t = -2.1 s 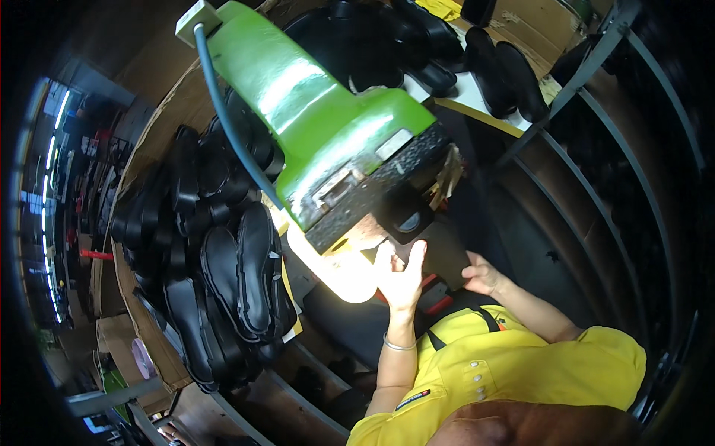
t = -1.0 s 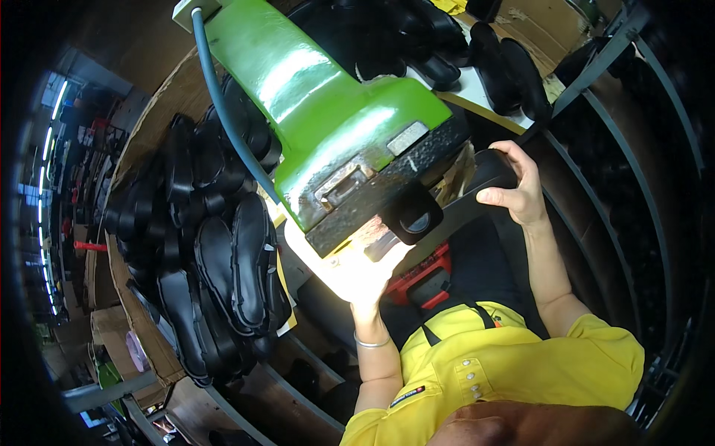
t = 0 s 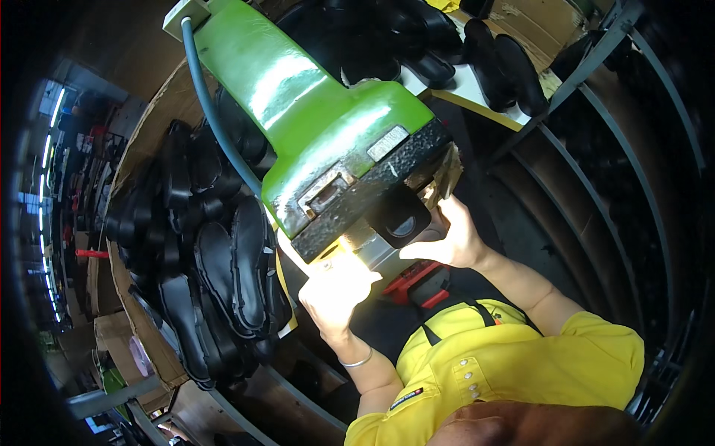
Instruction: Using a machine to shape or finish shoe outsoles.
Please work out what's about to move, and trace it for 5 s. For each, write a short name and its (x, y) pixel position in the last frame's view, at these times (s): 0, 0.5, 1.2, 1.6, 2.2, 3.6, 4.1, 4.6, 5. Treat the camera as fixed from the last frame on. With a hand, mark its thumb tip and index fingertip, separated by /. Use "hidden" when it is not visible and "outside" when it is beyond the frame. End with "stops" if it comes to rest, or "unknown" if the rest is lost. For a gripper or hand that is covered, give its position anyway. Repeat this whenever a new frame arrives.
black shoe outsole: (389, 256) (384, 259) (389, 260) (396, 237) (401, 242) (404, 242) (391, 259) (365, 285) (354, 287)
left hand: (374, 270)/(359, 271) (379, 273)/(353, 259) (385, 273)/(360, 275) (400, 251)/(350, 240) (384, 249)/(358, 267) (393, 254)/(357, 251) (383, 269)/(357, 272) (385, 283)/(356, 286) (367, 296)/(364, 294)
right hand: (406, 254)/(414, 202) (404, 252)/(416, 200) (391, 273)/(401, 213) (416, 245)/(431, 199) (422, 244)/(444, 198) (424, 247)/(441, 202) (408, 260)/(420, 219) (544, 332)/(539, 316) (541, 332)/(522, 327)

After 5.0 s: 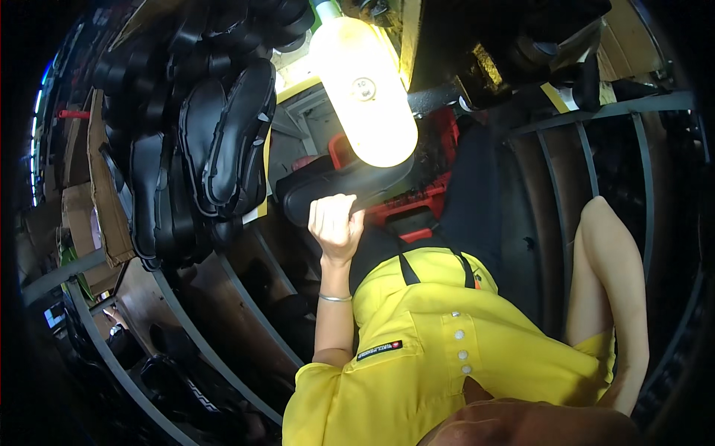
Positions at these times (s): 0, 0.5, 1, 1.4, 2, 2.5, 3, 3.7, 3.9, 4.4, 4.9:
black shoe outsole: (344, 187) (359, 184) (451, 180) (524, 161) (421, 173) (482, 137) (493, 124) (501, 124) (495, 124) (521, 136) (576, 38)
left hand: (354, 202)/(353, 198) (364, 207)/(369, 200) (419, 204)/(425, 199) (483, 188)/(494, 180) (409, 202)/(378, 165) (422, 160)/(398, 124) (419, 159)/(404, 141) (435, 158)/(421, 139) (417, 160)/(401, 141) (477, 200)/(466, 184) (518, 173)/(525, 164)
right hand: (536, 309)/(522, 294) (534, 311)/(525, 291) (488, 251)/(498, 221) (535, 220)/(561, 191) (434, 188)/(433, 149) (539, 137)/(541, 120) (558, 96)/(559, 79) (562, 98)/(561, 83) (552, 88)/(551, 72) (520, 127)/(542, 97) (583, 52)/(579, 42)

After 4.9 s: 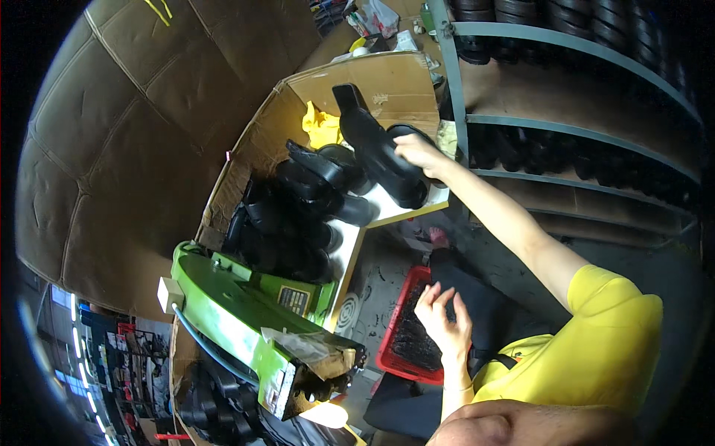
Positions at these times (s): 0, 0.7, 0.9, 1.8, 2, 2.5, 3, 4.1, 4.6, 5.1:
black shoe outsole: (316, 165) (316, 165) (316, 165) (316, 171) (325, 159) (386, 247) (426, 334) (425, 303) (429, 302) (410, 355)
left hand: (455, 297)/(449, 293) (373, 189)/(368, 191) (375, 183)/(373, 186) (407, 309)/(405, 305) (413, 350)/(413, 346) (429, 349)/(419, 345) (420, 352)/(410, 365) (405, 369)/(377, 370) (392, 379)/(371, 376) (376, 413)/(354, 406)
right hand: (395, 156)/(388, 150) (393, 170)/(392, 160) (397, 169)/(394, 159) (328, 197)/(333, 172) (327, 185)/(329, 165) (401, 269)/(376, 253) (460, 370)/(435, 360) (418, 271)/(408, 251) (401, 268)/(389, 243) (404, 319)/(396, 298)

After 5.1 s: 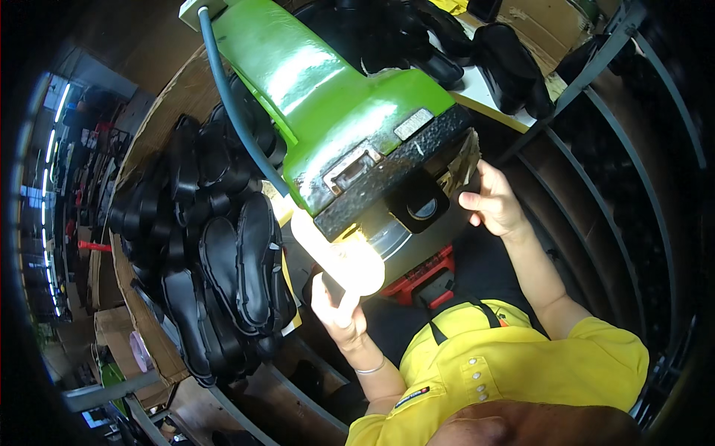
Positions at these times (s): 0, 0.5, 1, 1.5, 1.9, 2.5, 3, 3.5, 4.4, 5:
black shoe outsole: (402, 245) (465, 188) (452, 201) (450, 205) (406, 242) (377, 271) (399, 227) (399, 254) (446, 231) (429, 236)
left hand: (355, 290)/(330, 268) (425, 244)/(401, 228) (390, 253)/(371, 238) (392, 253)/(373, 236) (351, 276)/(342, 260) (333, 312)/(314, 295) (397, 239)/(373, 226) (388, 265)/(372, 269) (409, 242)/(393, 233) (375, 272)/(356, 256)
right hand: (459, 197)/(460, 171) (504, 128)/(496, 101) (485, 138)/(478, 109) (482, 126)/(470, 101) (470, 189)/(470, 166) (426, 234)/(422, 207) (436, 210)/(437, 187) (407, 251)/(404, 222) (485, 234)/(481, 220) (477, 199)/(474, 169)

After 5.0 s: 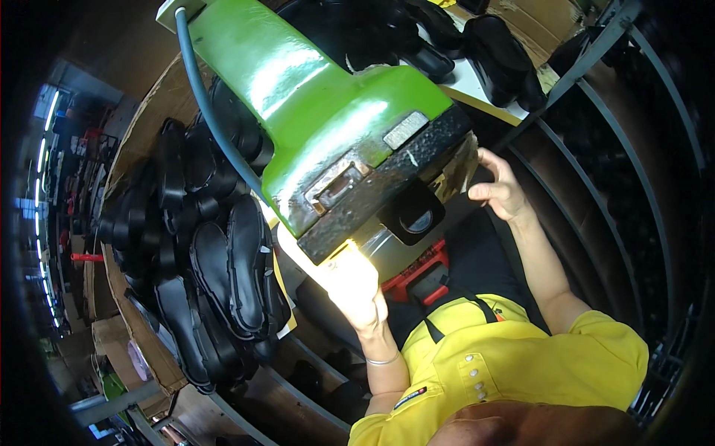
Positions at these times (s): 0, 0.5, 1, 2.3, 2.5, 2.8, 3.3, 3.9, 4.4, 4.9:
black shoe outsole: (422, 234) (423, 247) (432, 237) (427, 238) (423, 235) (452, 201) (401, 247) (384, 258) (387, 255) (408, 244)
left hand: (368, 273)/(348, 257) (423, 224)/(411, 219) (387, 249)/(369, 246) (366, 259)/(347, 251) (372, 265)/(347, 258) (383, 231)/(363, 234) (372, 267)/(349, 265) (357, 262)/(343, 257) (395, 285)/(370, 279) (413, 259)/(394, 252)
right hand: (471, 194)/(467, 164) (429, 284)/(413, 263) (474, 242)/(465, 216) (474, 202)/(474, 162) (465, 208)/(468, 163) (489, 179)/(491, 137) (443, 225)/(446, 180) (422, 245)/(422, 202) (395, 269)/(399, 210) (417, 246)/(433, 202)

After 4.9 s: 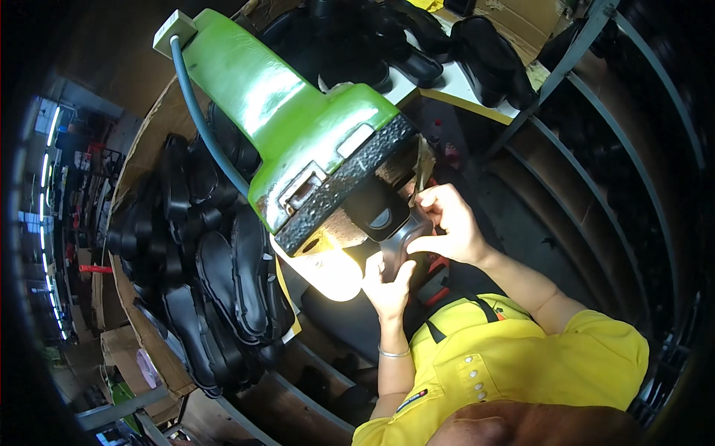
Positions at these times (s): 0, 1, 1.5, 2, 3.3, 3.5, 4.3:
black shoe outsole: (402, 248) (515, 53) (496, 48) stops
black shoe outsole: (422, 26) (422, 26) (422, 26) (423, 15) (425, 239) (423, 222) (407, 233)
left hand: (410, 262)/(391, 256) (389, 249)/(388, 248) (389, 228)/(386, 228) (388, 245)/(384, 241) (398, 247)/(374, 248) (388, 254)/(364, 248) (374, 276)/(345, 255)
right hand: (410, 249)/(424, 205) (540, 108)/(558, 103) (478, 60)/(466, 50) (405, 39)/(406, 31) (469, 228)/(464, 213) (469, 186)/(469, 166) (459, 173)/(461, 155)

